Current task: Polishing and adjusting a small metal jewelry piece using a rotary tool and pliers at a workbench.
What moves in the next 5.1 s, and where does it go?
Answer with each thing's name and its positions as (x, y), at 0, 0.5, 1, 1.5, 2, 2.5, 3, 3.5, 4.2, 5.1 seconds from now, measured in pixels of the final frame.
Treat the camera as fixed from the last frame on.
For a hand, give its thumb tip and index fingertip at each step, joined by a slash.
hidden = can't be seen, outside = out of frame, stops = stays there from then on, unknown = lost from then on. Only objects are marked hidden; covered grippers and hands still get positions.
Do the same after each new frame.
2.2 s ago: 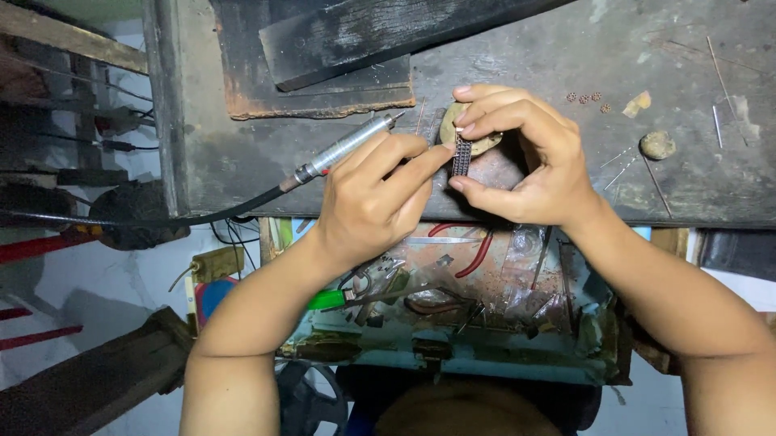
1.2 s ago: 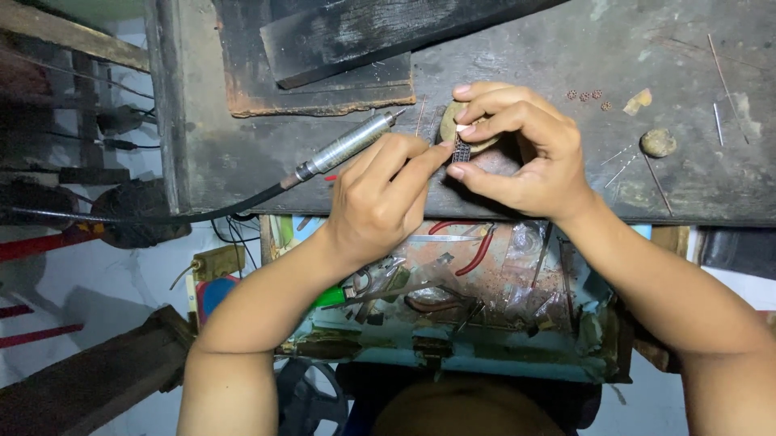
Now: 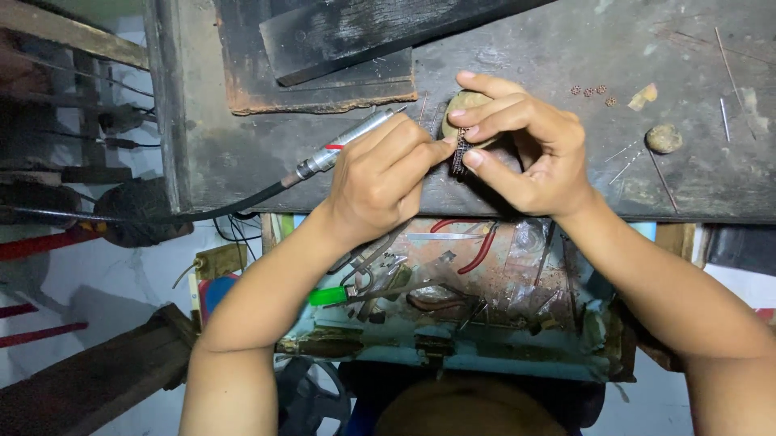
red-handled needle file: (335, 147) (336, 165) (338, 177) (337, 160) (346, 170) (340, 174) (331, 197) (326, 186) (323, 159) (324, 156)
left hand: (437, 147)/(445, 151) (425, 146)/(451, 144) (433, 148)/(451, 144) (429, 150)/(449, 145) (433, 147)/(450, 140) (433, 150)/(448, 145) (412, 161)/(442, 145) (424, 159)/(442, 146) (426, 150)/(444, 138) (422, 143)/(444, 140)
right hand: (467, 150)/(474, 138) (462, 156)/(474, 138) (462, 157)/(476, 139) (461, 160)/(471, 137) (459, 158)/(475, 139) (464, 157)/(474, 137) (450, 165)/(476, 129) (452, 161)/(466, 131) (452, 158)/(473, 147) (447, 158)/(479, 150)

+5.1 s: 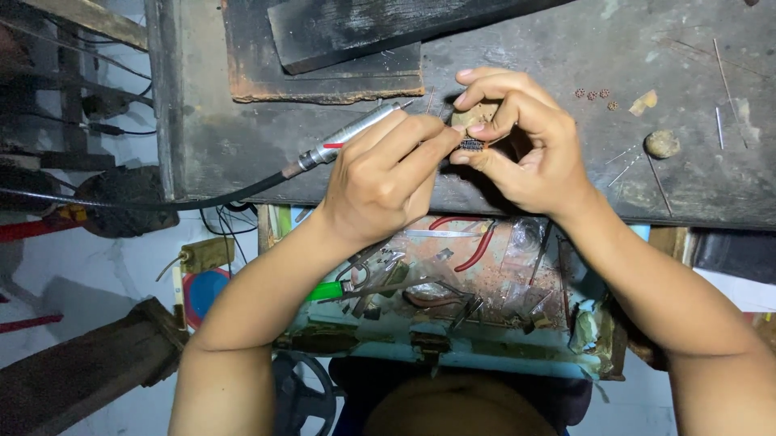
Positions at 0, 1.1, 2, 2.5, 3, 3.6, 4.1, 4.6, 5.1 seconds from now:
red-handled needle file: (335, 145) hidden (332, 160) (338, 166) (338, 162) (348, 178) (353, 171) (355, 150) (342, 162)
left hand: (435, 136)/(456, 134) (432, 158)/(463, 151) (431, 146)/(458, 140) (440, 148)/(461, 140) (441, 148)/(462, 138) (440, 153)/(460, 137) (443, 148)/(460, 138) stops
right hand: (457, 153)/(489, 146) (477, 151)/(478, 126) (462, 160)/(487, 135) stops

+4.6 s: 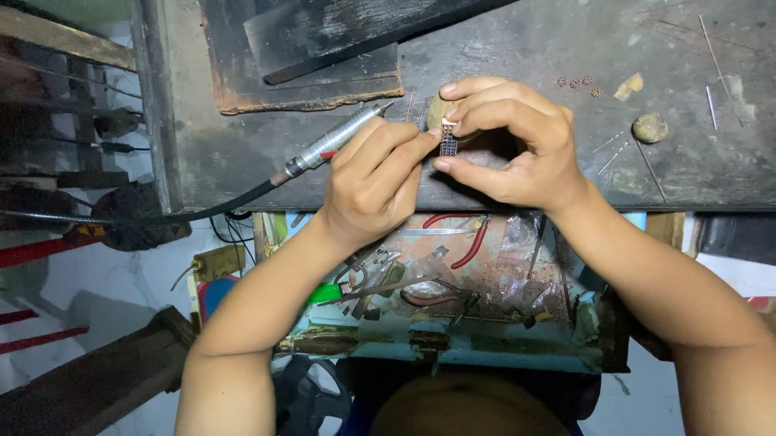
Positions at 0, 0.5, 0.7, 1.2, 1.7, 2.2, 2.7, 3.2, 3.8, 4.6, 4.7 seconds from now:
red-handled needle file: (329, 155) (315, 168) (318, 157) (319, 143) (310, 160) (311, 167) (319, 177) (321, 142) (318, 172) (305, 112) (303, 108)
left hand: (419, 145)/(433, 136) (412, 145)/(432, 134) (410, 141)/(431, 137) (411, 141)/(432, 136) (405, 143)/(429, 134) (407, 142)/(430, 132) (415, 148)/(431, 131) (413, 139)/(432, 135) (410, 146)/(430, 135) (403, 133)/(431, 127) (401, 133)/(428, 128)

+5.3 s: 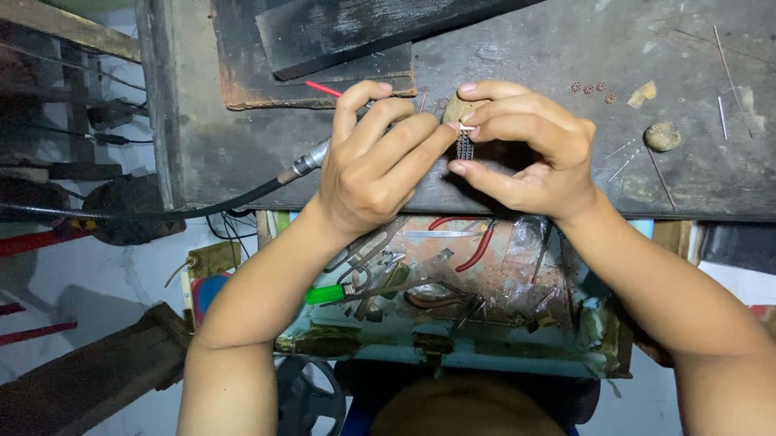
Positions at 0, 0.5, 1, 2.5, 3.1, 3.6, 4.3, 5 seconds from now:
red-handled needle file: (330, 92) (327, 102) (327, 107) hidden (324, 159) (329, 143) (331, 133) (335, 160)
left hand: (436, 138)/(448, 129) (431, 136)/(450, 129) (423, 129)/(449, 133) (428, 147)/(448, 134) (426, 140)/(447, 134) (427, 142)/(448, 135) (428, 145)/(448, 134) (432, 147)/(450, 135)
right hand: (450, 165)/(475, 137) (446, 167)/(477, 138) (445, 167)/(476, 138) (448, 166)/(475, 144) (451, 167)/(481, 155) stops

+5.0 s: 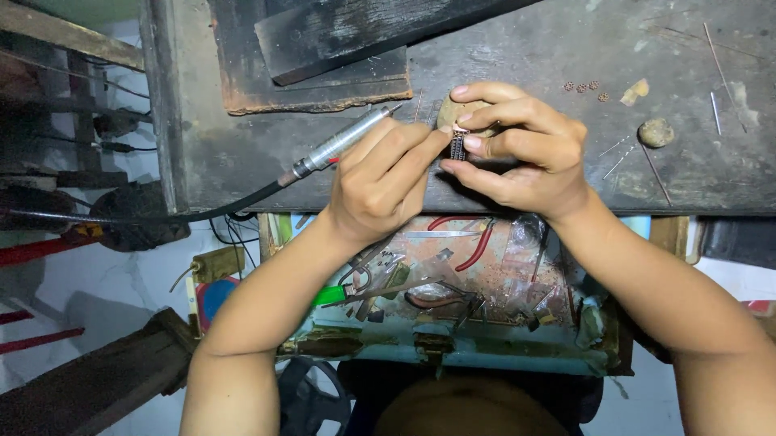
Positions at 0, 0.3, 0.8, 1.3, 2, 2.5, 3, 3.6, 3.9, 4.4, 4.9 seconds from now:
red-handled needle file: (332, 160) (334, 162) (325, 161) (327, 161) (327, 137) (335, 129) (333, 144) (332, 162) (330, 173) (329, 153) (335, 147)
left hand: (427, 146)/(444, 134) (430, 146)/(444, 136) (419, 140)/(443, 134) (426, 141)/(441, 132) (426, 140)/(444, 132) (424, 144)/(444, 130) (422, 142)/(439, 130) (430, 149)/(450, 144) stops
right hand: (443, 166)/(475, 155) (444, 169)/(476, 156) (445, 163)/(474, 154) (447, 164)/(471, 154) (447, 163)/(473, 152) (445, 162)/(473, 154) (452, 161)/(477, 152) (468, 154)/(488, 135) (463, 154)/(469, 162) (462, 148)/(466, 164) (463, 146)/(468, 167)

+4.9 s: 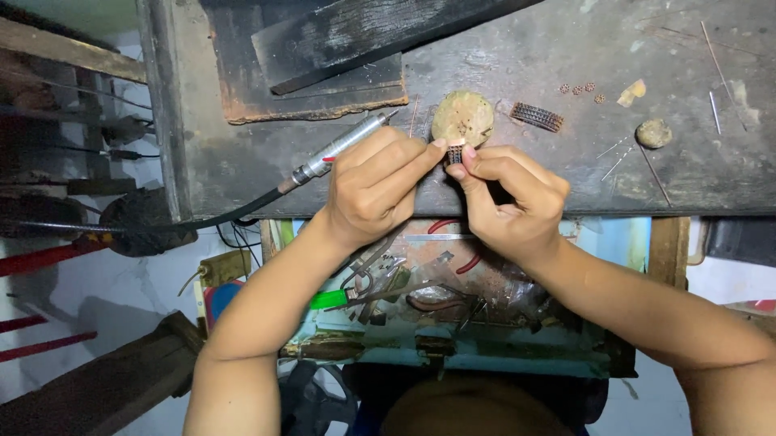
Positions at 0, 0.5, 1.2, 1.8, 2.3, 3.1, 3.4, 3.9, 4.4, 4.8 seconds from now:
curved perforated metal jewelry piece: (455, 153) (454, 155) (454, 155) (455, 153) (456, 153) (466, 213) (461, 212) (485, 170) (461, 151) (451, 141)
red-handled needle file: (330, 159) (329, 176) (331, 161) (329, 155) hidden hidden hidden hidden (340, 125) (340, 125)
left hand: (421, 160)/(445, 155) (426, 155)/(447, 152) (430, 144)/(447, 151) (424, 152)/(444, 155) (409, 146)/(432, 143) (449, 214)/(449, 198) (441, 204)/(446, 197) (369, 132)/(393, 117) (469, 295)/(472, 251) (461, 261)/(480, 225)
right hand: (458, 154)/(464, 174) (456, 158)/(461, 171) (456, 156)/(461, 174) (452, 158)/(459, 171) (455, 161)/(463, 162) (467, 216)/(461, 194) (464, 217)/(457, 194) (484, 178)/(498, 164) (462, 145)/(458, 138) (456, 151)/(440, 136)

